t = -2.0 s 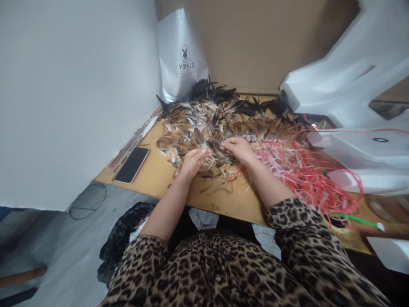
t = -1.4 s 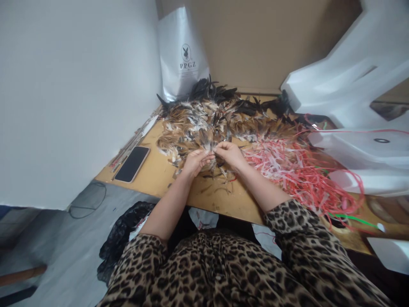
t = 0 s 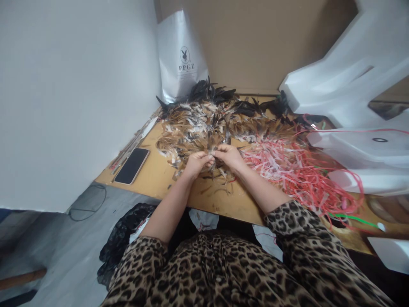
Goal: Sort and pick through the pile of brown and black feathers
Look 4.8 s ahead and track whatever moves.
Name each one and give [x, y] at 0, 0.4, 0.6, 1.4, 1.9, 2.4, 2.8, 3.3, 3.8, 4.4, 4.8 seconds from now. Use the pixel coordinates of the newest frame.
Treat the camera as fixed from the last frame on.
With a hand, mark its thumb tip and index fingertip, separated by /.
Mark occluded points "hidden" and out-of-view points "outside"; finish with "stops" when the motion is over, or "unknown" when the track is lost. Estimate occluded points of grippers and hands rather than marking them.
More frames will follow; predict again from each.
left hand: [214, 156]/[213, 158] [214, 156]/[213, 159] [210, 153]/[210, 155] [208, 152]/[210, 153] [212, 155]/[213, 156] [212, 156]/[212, 158] [205, 151]/[206, 150] [210, 153]/[208, 154] stops
right hand: [211, 152]/[216, 154] [211, 152]/[217, 155] [220, 146]/[220, 146] [220, 146]/[221, 148] [212, 149]/[215, 151] [220, 142]/[223, 145] [213, 149]/[215, 150] [212, 154]/[211, 156] [210, 153]/[214, 153] [210, 156]/[210, 152] [210, 157]/[213, 154]

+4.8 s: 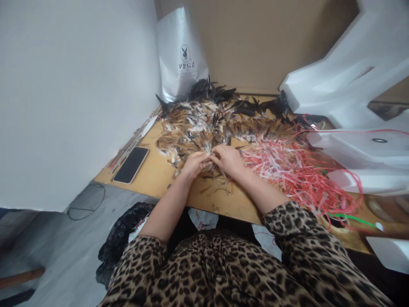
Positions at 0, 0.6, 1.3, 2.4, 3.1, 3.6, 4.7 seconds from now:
right hand: [210, 156]/[213, 154] [225, 147]/[225, 149] [223, 143]/[224, 144] [212, 150]/[214, 148] [211, 153]/[212, 153] [214, 150]/[217, 152] [214, 149]/[220, 152]

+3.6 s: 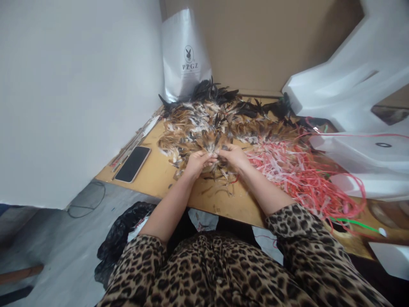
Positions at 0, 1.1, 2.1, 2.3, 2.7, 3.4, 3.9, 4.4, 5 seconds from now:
left hand: [214, 154]/[214, 155] [214, 155]/[215, 156] [217, 156]/[217, 160] [218, 158]/[215, 162] [218, 158]/[218, 161] [213, 153]/[213, 154] [213, 154]/[214, 156] [214, 155]/[215, 159] [218, 159]/[219, 161]
right hand: [216, 151]/[219, 153] [216, 150]/[222, 153] [215, 154]/[217, 156] [214, 156]/[217, 157] [215, 154]/[219, 158] [216, 150]/[219, 154] [217, 158]/[223, 162] [214, 155]/[217, 156] [215, 155]/[220, 158]

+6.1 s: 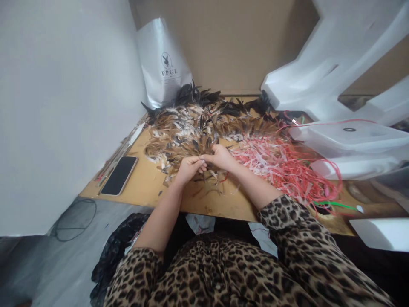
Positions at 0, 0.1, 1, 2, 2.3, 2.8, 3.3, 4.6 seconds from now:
bunch of brown feathers: [203, 149] [200, 149] [205, 146] [204, 146] [210, 150] [209, 149] [216, 155] [210, 151]
red plastic tying strip: hidden hidden [224, 165] [226, 161] [220, 156] [219, 155] [221, 159] [211, 160]
left hand: [206, 162]/[206, 165] [203, 158]/[204, 160] [208, 153]/[210, 152] [205, 153]/[207, 152] [210, 157]/[214, 158] [210, 156]/[212, 156] [220, 162]/[219, 166] [211, 156]/[212, 159]
right hand: [201, 157]/[205, 158] [201, 154]/[205, 153] [214, 158]/[214, 153] [234, 159]/[232, 161] [224, 154]/[224, 155] [227, 152]/[229, 156] [223, 150]/[224, 151] [214, 161]/[216, 164]

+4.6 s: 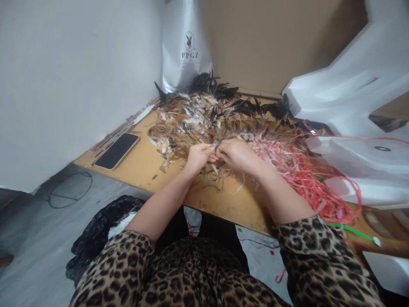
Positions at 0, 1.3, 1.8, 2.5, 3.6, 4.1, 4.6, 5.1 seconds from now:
red plastic tying strip: [216, 152] [216, 154] [225, 151] [223, 150] [221, 146] [220, 149] stops
left hand: [216, 148]/[217, 151] [220, 151]/[218, 156] [227, 156]/[226, 154] [219, 147]/[222, 148] [223, 149]/[219, 150] [222, 152]/[221, 151] [219, 149]/[215, 147] [222, 153]/[219, 149]
right hand: [219, 153]/[221, 157] [217, 148]/[217, 151] [225, 143]/[223, 146] [225, 144]/[222, 147] [230, 136]/[227, 139] [224, 145]/[220, 146] [223, 151]/[223, 154] [224, 149]/[216, 150]

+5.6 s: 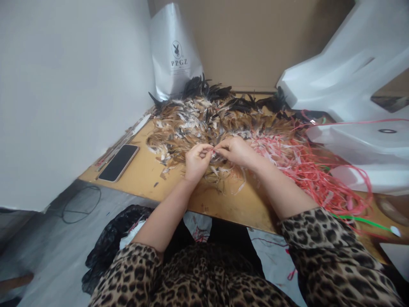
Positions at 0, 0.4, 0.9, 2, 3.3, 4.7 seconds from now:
right hand: [217, 150]/[213, 152] [216, 151]/[216, 155] [217, 155]/[217, 155] [215, 153]/[217, 150] [219, 146]/[221, 144] [215, 146]/[218, 147]

